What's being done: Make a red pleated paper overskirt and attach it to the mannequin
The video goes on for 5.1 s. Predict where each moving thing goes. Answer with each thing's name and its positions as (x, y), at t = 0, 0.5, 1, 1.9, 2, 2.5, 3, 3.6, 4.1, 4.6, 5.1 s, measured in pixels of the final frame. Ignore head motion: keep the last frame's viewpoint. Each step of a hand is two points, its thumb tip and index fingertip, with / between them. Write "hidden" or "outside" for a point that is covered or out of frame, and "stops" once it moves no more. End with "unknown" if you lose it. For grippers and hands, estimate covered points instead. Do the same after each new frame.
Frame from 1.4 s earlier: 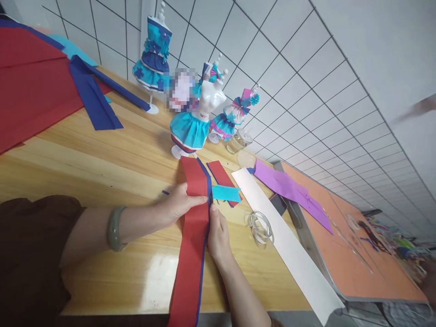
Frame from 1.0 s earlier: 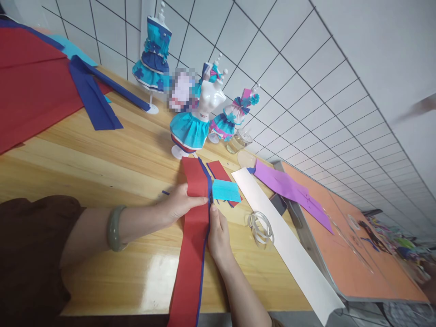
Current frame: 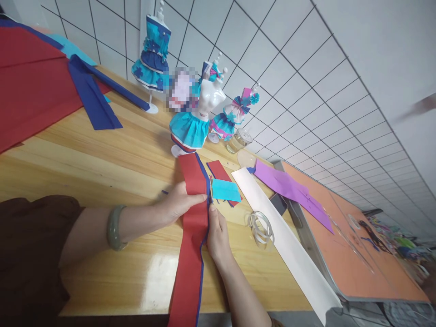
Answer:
right hand: (212, 204)/(196, 203) (213, 203)/(196, 204) (211, 204)/(196, 208) (212, 204)/(196, 204) (212, 204)/(196, 204) (212, 204)/(200, 213) (211, 203)/(196, 207) (212, 204)/(196, 207) (213, 203)/(198, 209) (212, 203)/(199, 210) (212, 204)/(201, 215)

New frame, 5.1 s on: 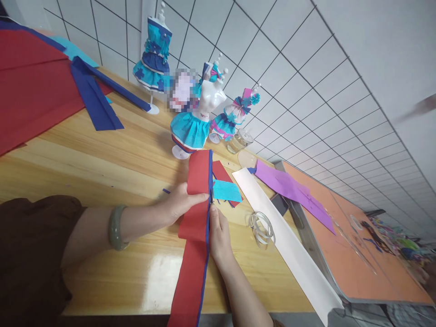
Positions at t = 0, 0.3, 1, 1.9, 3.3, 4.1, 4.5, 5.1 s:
long red paper strip with blue edge: (194, 236) (193, 237) (194, 239) (193, 240) (190, 241) (192, 245) stops

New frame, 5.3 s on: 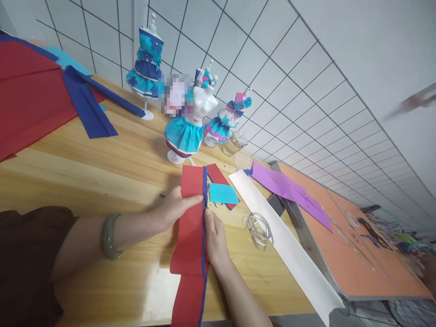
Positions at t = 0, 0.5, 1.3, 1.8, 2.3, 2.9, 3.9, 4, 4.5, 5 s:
long red paper strip with blue edge: (189, 253) (184, 256) (187, 257) (187, 261) (186, 263) (183, 265) (178, 271) stops

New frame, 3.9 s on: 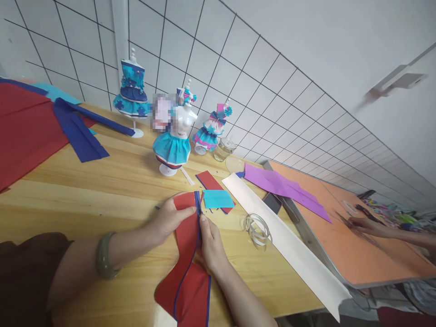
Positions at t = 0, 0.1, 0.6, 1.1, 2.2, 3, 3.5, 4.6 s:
long red paper strip with blue edge: (177, 282) (177, 281) (177, 282) (176, 281) (177, 285) (178, 287) (178, 287) (179, 290)

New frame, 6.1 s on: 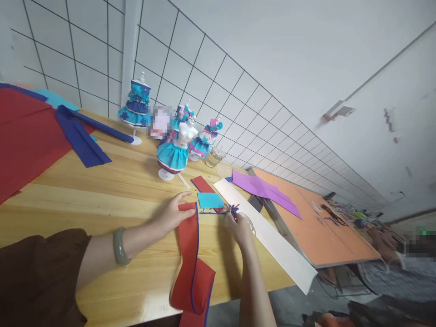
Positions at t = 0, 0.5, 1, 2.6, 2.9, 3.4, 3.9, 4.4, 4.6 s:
long red paper strip with blue edge: (186, 277) (181, 290) (189, 280) (204, 245) (208, 228) (206, 219) (212, 220) (222, 215) (225, 213)
scissors: (232, 213) hidden hidden (232, 237) (232, 237) (232, 237) hidden hidden hidden
thin blue and red paper offcut: (230, 210) (231, 215) hidden (239, 211) stops
left hand: (197, 210)/(193, 193) (202, 214)/(200, 191) (220, 243)/(217, 209) (181, 276)/(198, 265) (170, 245)/(181, 238) (159, 229)/(170, 223) (160, 223)/(172, 218) (161, 205)/(171, 201) (167, 199)/(182, 192)
right hand: (229, 213)/(230, 221) (225, 221)/(219, 223) (221, 218)/(219, 224) (290, 225)/(289, 223) unknown

